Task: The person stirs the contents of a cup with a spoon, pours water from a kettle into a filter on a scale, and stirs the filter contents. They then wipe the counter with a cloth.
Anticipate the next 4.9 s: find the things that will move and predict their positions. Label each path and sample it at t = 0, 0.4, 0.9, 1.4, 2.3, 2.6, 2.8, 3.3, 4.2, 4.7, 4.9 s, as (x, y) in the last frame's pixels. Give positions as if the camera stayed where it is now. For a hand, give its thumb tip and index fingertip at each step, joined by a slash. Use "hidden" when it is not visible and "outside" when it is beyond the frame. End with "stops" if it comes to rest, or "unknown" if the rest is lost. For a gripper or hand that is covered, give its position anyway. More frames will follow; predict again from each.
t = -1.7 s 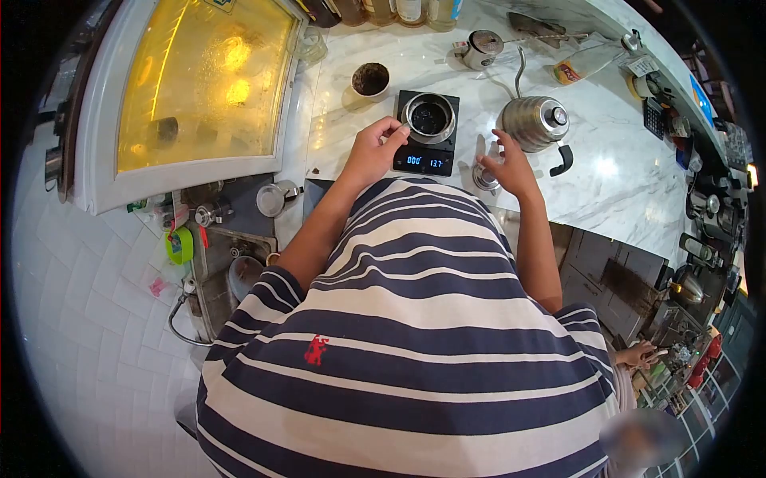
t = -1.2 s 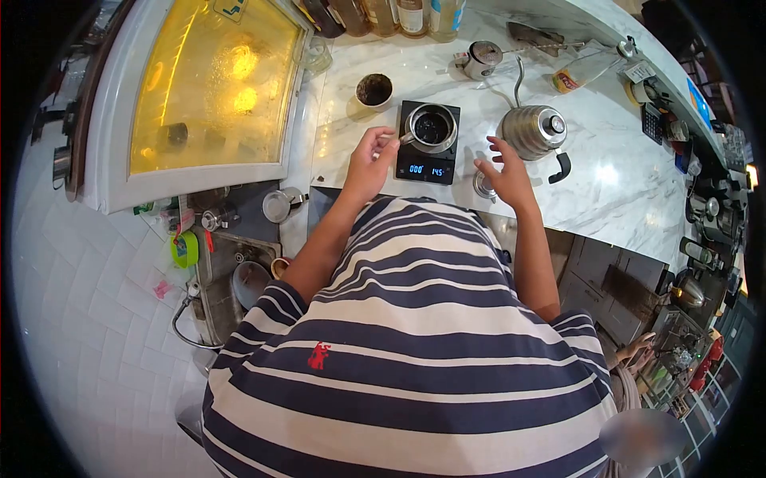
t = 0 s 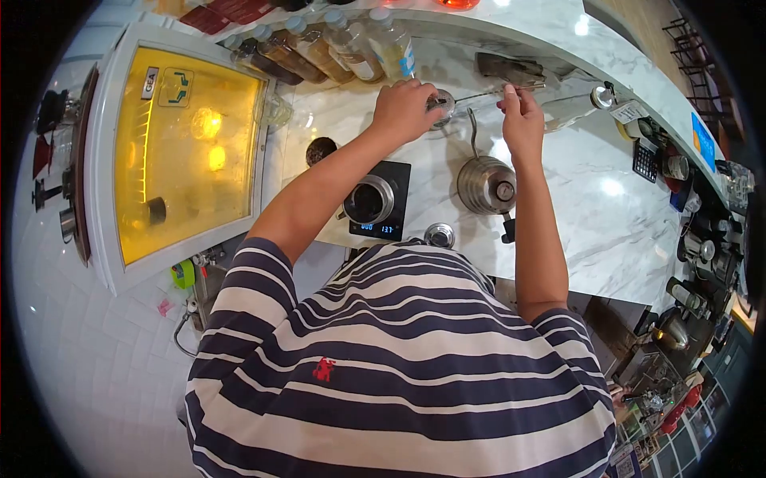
paper cup of coffee grounds: (321, 151) (321, 151) (321, 151) (321, 151) (321, 151) (321, 151) (327, 153) (318, 166) (272, 229) (292, 219) (304, 218)
long twisted bar spoon: (488, 93) (485, 98) (496, 126) (497, 136) (495, 147) (432, 160) (389, 167) (334, 193) (268, 293) (329, 256) (364, 242)
perforated metal filter press disc: (442, 103) (430, 98) (363, 184) (368, 203) stops
left hand: (441, 112)/(433, 97) (427, 105)/(417, 98) (360, 196)/(351, 186) (364, 214)/(356, 204) (316, 207)/(306, 197) (318, 182)/(300, 168) (340, 175)/(308, 151) (335, 176)/(301, 154) (301, 236)/(250, 210) (311, 236)/(276, 196) (321, 236)/(293, 196)
right hand: (506, 86)/(502, 86) (517, 92)/(504, 93) (546, 135)/(529, 128) (550, 147)/(533, 137) (563, 175)/(546, 161) (513, 177)/(494, 169) (458, 171)/(444, 166) (384, 196)/(380, 195) (317, 322)/(321, 303) (399, 267)/(392, 265) (455, 260)/(440, 261)

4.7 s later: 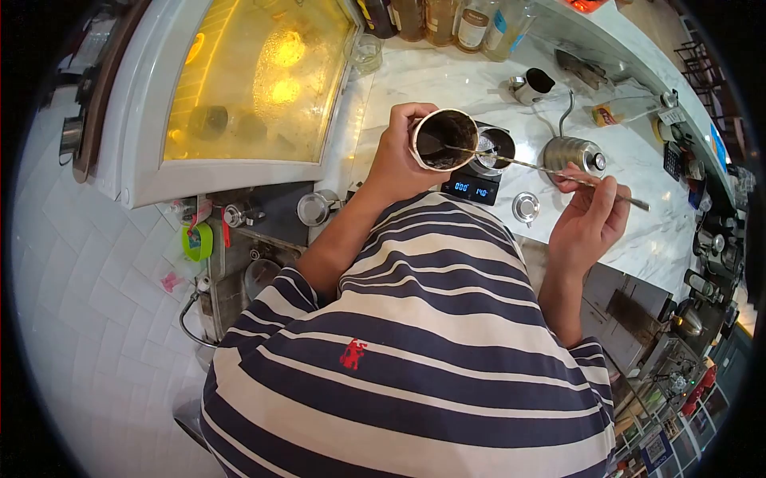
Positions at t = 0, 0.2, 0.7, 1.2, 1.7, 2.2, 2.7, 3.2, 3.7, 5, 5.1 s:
paper cup of coffee grounds: (444, 141) (453, 145) (441, 137) (449, 142) (463, 152) stops
long twisted bar spoon: (536, 168) (544, 168) (576, 181) (595, 185) (564, 197) (557, 197) (552, 199) (549, 206) (555, 210) (561, 201) (562, 202)
left hand: (453, 168)/(427, 112) (459, 172)/(439, 119) (452, 161)/(425, 116) (458, 166)/(433, 119) (473, 180)/(451, 119) (474, 181)/(450, 121) (475, 180)/(453, 121) (475, 181)/(449, 123) (471, 180)/(436, 114) (475, 178)/(444, 120) (473, 176)/(445, 121)
right hand: (610, 181)/(594, 183) (623, 190)/(608, 192) (632, 213)/(621, 209) (661, 238)/(648, 224) (636, 240)/(622, 229) (616, 230)/(607, 218) (609, 237)/(597, 216) (601, 247)/(582, 224) (602, 239)/(586, 217) (617, 236)/(595, 215) (623, 239)/(600, 216)

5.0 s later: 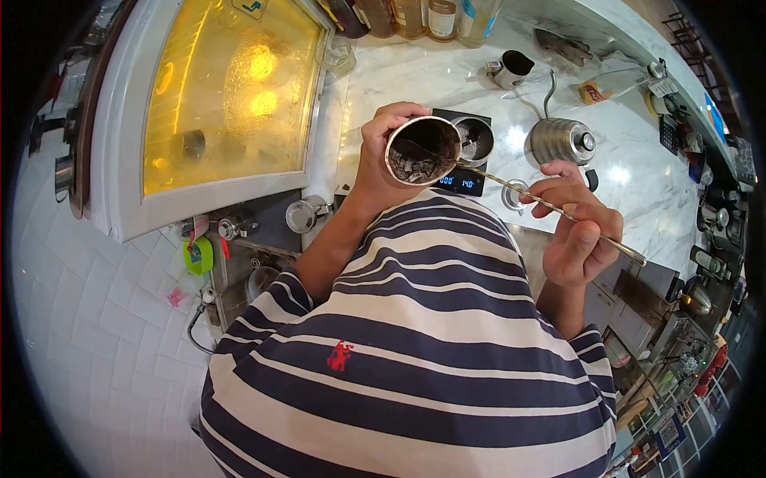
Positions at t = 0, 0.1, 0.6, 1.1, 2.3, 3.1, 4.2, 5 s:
paper cup of coffee grounds: (423, 151) (423, 150) (427, 143) (420, 133) (421, 139) (415, 136) (402, 125) (411, 127)
long twisted bar spoon: (527, 195) (528, 196) (535, 163) (559, 172) (529, 187) (504, 192) (563, 169) (576, 177)
left hand: (447, 173)/(403, 120) (446, 171)/(405, 120) (443, 164)/(412, 112) (429, 155)/(405, 107) (444, 162)/(401, 106) (436, 159)/(393, 105) (421, 144)/(380, 104) (427, 151)/(393, 100)
right hand: (593, 229)/(569, 206) (600, 232)/(575, 207) (629, 180)/(605, 179) (617, 196)/(598, 186) (623, 248)/(597, 211) (560, 228)/(543, 201) (630, 203)/(609, 196) (663, 240)/(643, 214)

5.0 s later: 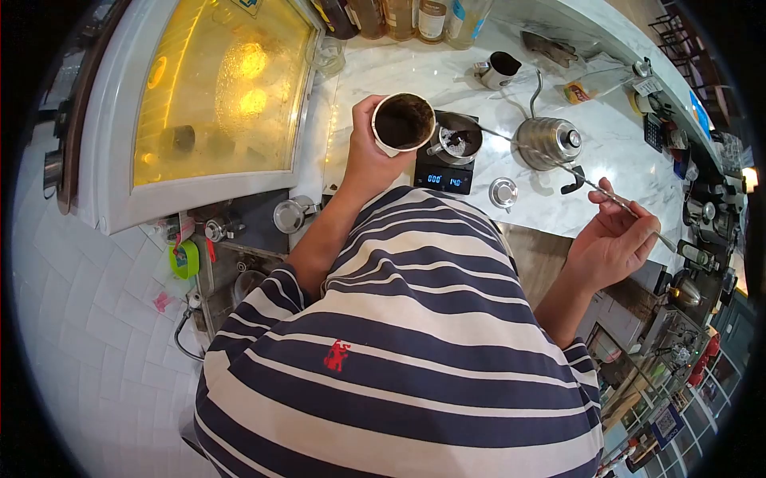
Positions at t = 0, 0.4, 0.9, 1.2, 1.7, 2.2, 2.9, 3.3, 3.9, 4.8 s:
paper cup of coffee grounds: (402, 123) (411, 128) (414, 129) (416, 129) (421, 135) (424, 144) (431, 143) (413, 125) (402, 119) (434, 66)
long twisted bar spoon: (565, 168) (528, 171) (519, 171) (521, 173) (522, 184) (525, 182) (519, 156) (549, 158) (550, 164) (496, 50)
left hand: (418, 147)/(385, 97) (429, 155)/(397, 94) (433, 154)/(400, 94) (432, 155)/(405, 94) (434, 157)/(414, 98) (434, 164)/(424, 110) (434, 166)/(426, 114) (409, 148)/(398, 101) (407, 144)/(384, 100) (441, 94)/(427, 48)
right hand: (653, 226)/(632, 202) (610, 227)/(588, 191) (591, 218)/(571, 183) (592, 224)/(573, 185) (583, 229)/(560, 189) (598, 217)/(561, 192) (604, 162)/(580, 163) (624, 184)/(605, 181) (609, 181)/(588, 174) (544, 27)/(531, 35)

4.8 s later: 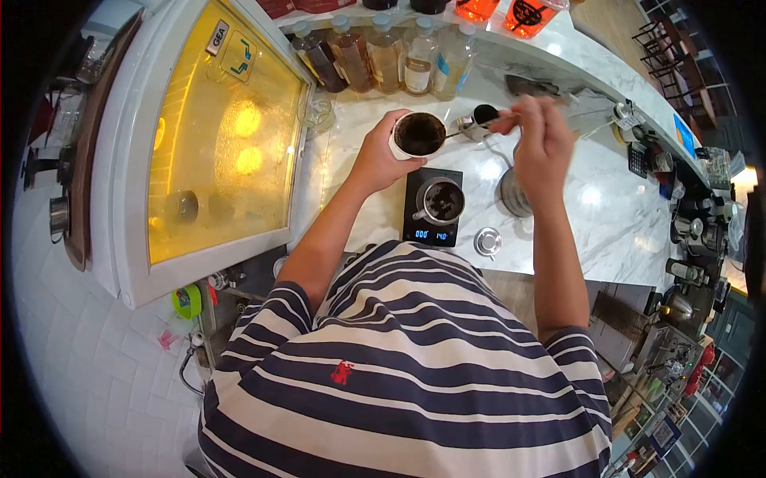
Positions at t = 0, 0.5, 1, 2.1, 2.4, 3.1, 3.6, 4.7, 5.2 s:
paper cup of coffee grounds: (418, 136) (420, 117) stops
long twisted bar spoon: (474, 127) (438, 66) (435, 72) (430, 106) stops
steel gooseneck kettle: (515, 191) (515, 191) (515, 191) (515, 191) (529, 193) (547, 228) (535, 257) (546, 261) (551, 271)
left hand: (424, 161)/(411, 115) (428, 135)/(410, 105) (421, 137)/(403, 107) (389, 226)/(381, 207) (397, 239)/(390, 222) (395, 227)/(384, 215) (394, 223)/(381, 211) (392, 222)/(376, 207) (392, 222)/(376, 208)
right hand: (522, 102)/(508, 109) (433, 55)/(436, 67) (433, 66)/(436, 71) (555, 224)/(557, 219) (551, 209)/(549, 216) (575, 240)/(571, 255) (570, 267)/(571, 282) (578, 270)/(579, 282) (584, 277)/(587, 290)

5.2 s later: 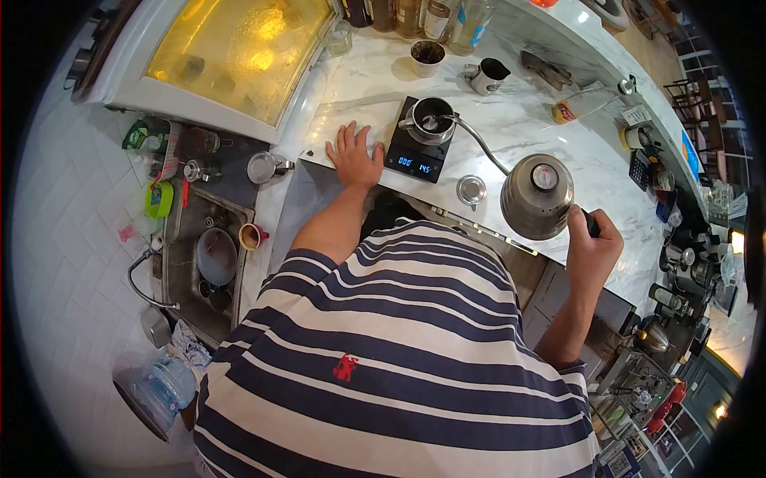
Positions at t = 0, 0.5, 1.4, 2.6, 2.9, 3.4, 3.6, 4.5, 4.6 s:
steel gooseneck kettle: (536, 197) (551, 197) (552, 193) (536, 192) (539, 189) (533, 192) (539, 191) (529, 197) (521, 192)
right hand: (574, 206)/(576, 228) (590, 207)/(590, 228) (593, 201)/(596, 225) (577, 196)/(582, 221) (578, 192)/(582, 216) (571, 193)/(577, 220) (576, 193)/(580, 219) (563, 196)/(567, 221) (558, 194)/(562, 219)

